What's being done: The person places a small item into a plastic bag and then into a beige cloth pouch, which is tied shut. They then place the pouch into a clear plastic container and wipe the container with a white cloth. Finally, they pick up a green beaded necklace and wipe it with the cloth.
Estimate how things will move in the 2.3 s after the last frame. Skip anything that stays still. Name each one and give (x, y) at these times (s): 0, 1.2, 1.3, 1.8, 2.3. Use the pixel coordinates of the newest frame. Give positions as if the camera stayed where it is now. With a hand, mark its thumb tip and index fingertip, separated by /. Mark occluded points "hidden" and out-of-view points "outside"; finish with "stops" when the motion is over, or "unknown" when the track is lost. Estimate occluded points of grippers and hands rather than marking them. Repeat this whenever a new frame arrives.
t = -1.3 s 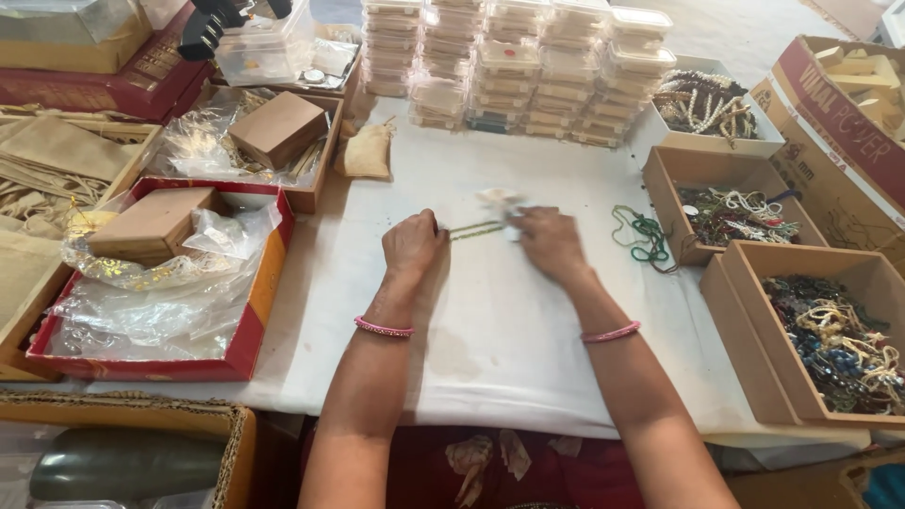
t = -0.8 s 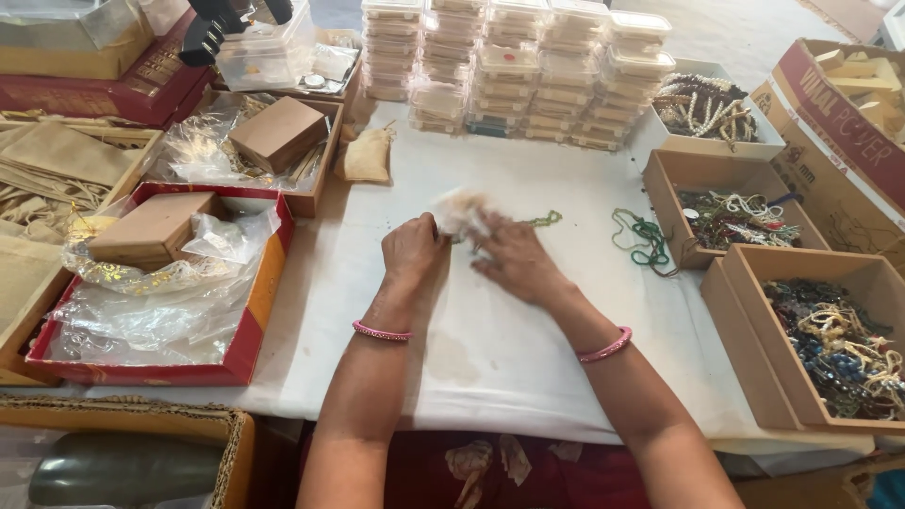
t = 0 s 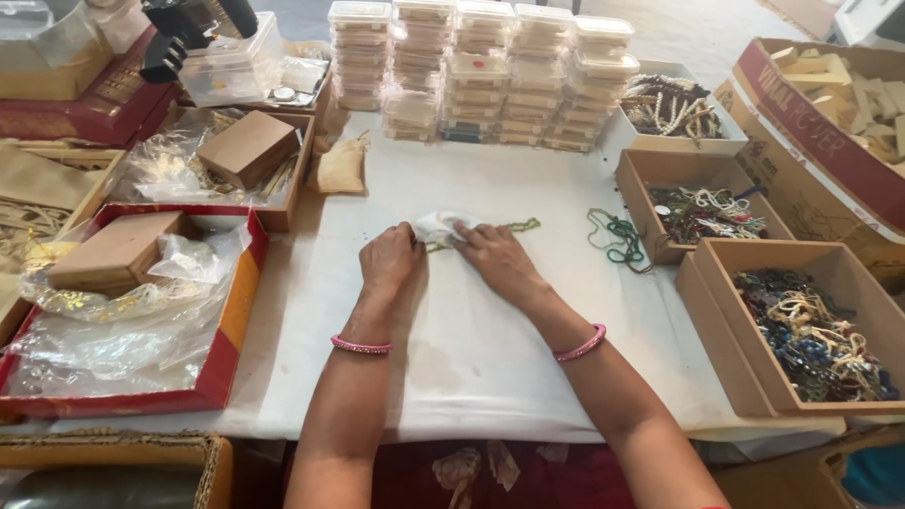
white wiping cloth: (440, 228) (464, 209) (450, 230) (500, 185) (561, 199)
light green beaded necklace: (512, 228) (463, 247) (526, 231) (480, 238) (490, 234)
left hand: (419, 240)/(410, 241) (437, 250)/(436, 250) (435, 250)/(433, 250) (436, 247)/(435, 241) (450, 253)/(441, 252)
right hand: (473, 254)/(455, 240) (485, 239)/(468, 228) (477, 251)/(461, 243) (523, 220)/(506, 206) (565, 228)/(561, 227)

